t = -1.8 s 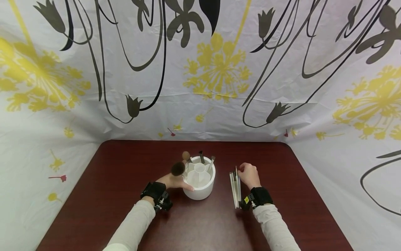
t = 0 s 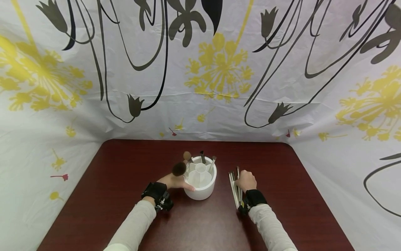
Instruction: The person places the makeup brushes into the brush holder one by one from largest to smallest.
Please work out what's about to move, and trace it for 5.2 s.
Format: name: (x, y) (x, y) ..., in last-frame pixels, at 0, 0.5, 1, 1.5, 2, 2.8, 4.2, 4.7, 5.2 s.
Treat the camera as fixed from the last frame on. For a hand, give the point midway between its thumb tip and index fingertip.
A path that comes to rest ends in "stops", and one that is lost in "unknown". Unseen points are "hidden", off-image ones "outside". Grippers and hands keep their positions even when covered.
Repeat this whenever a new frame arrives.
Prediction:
white brush with brown tip: (239, 183) (239, 183) (239, 176) (239, 170) (235, 164) (226, 161) (215, 162) (211, 168) (210, 166)
right hand: (241, 183) (242, 183) (243, 179) (242, 171) (238, 165) (229, 163) (218, 166) (218, 168) (233, 168)

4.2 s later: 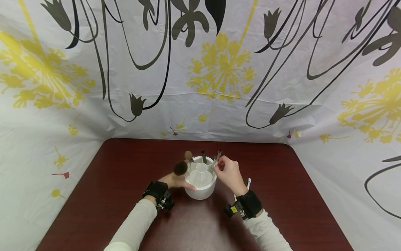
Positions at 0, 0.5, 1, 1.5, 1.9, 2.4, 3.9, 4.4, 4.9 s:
right hand: (219, 166) (219, 168) (234, 168) (245, 173) (250, 176) (253, 180) (251, 192) stops

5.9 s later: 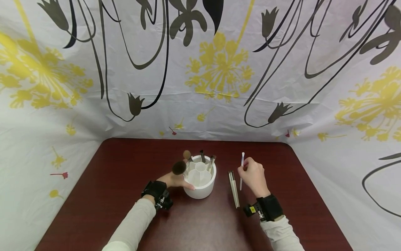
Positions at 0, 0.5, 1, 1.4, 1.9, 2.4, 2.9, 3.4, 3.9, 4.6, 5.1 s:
slim pale lavender brush: (242, 171) (236, 162) (224, 157) (219, 156) (216, 159) (213, 164) (212, 166) (210, 162) (207, 159) stops
right hand: (245, 167) (240, 161) (228, 155) (223, 155) (220, 159) (219, 162) (229, 165) (236, 170) (239, 177) (240, 188) (241, 189)

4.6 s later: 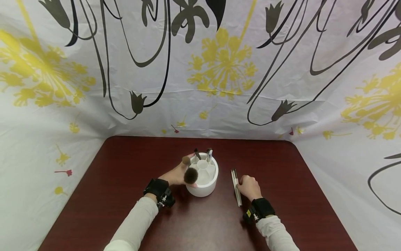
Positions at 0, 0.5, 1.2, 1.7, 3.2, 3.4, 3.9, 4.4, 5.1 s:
thin dark-tipped brush: (238, 186) (239, 186) (240, 187) (241, 184) (232, 163) (228, 161) (221, 158) (218, 162) (208, 171)
right hand: (242, 187) (244, 187) (244, 188) (246, 185) (236, 165) (232, 163) (224, 160) stops

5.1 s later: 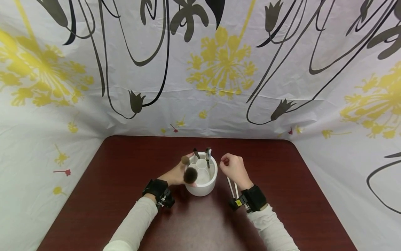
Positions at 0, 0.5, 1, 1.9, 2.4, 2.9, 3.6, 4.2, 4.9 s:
slim white makeup brush: (231, 187) (231, 187) (231, 187) (231, 187) (230, 187) (230, 187) (230, 177) (229, 169) (230, 168)
right hand: (224, 162) (234, 166) (236, 171) (232, 183) (232, 185) (232, 187) (234, 177) (231, 169) (232, 168)

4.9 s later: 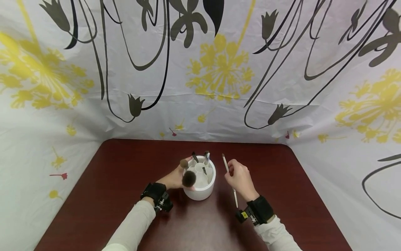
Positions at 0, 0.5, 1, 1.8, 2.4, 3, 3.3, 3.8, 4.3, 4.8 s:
slim white makeup brush: (228, 171) (226, 168) (222, 165) (217, 166) (216, 169) (212, 175) stops
right hand: (230, 170) (228, 167) (225, 165) (220, 165) (220, 168) (227, 166) (232, 169) (237, 174) (238, 183) (237, 188)

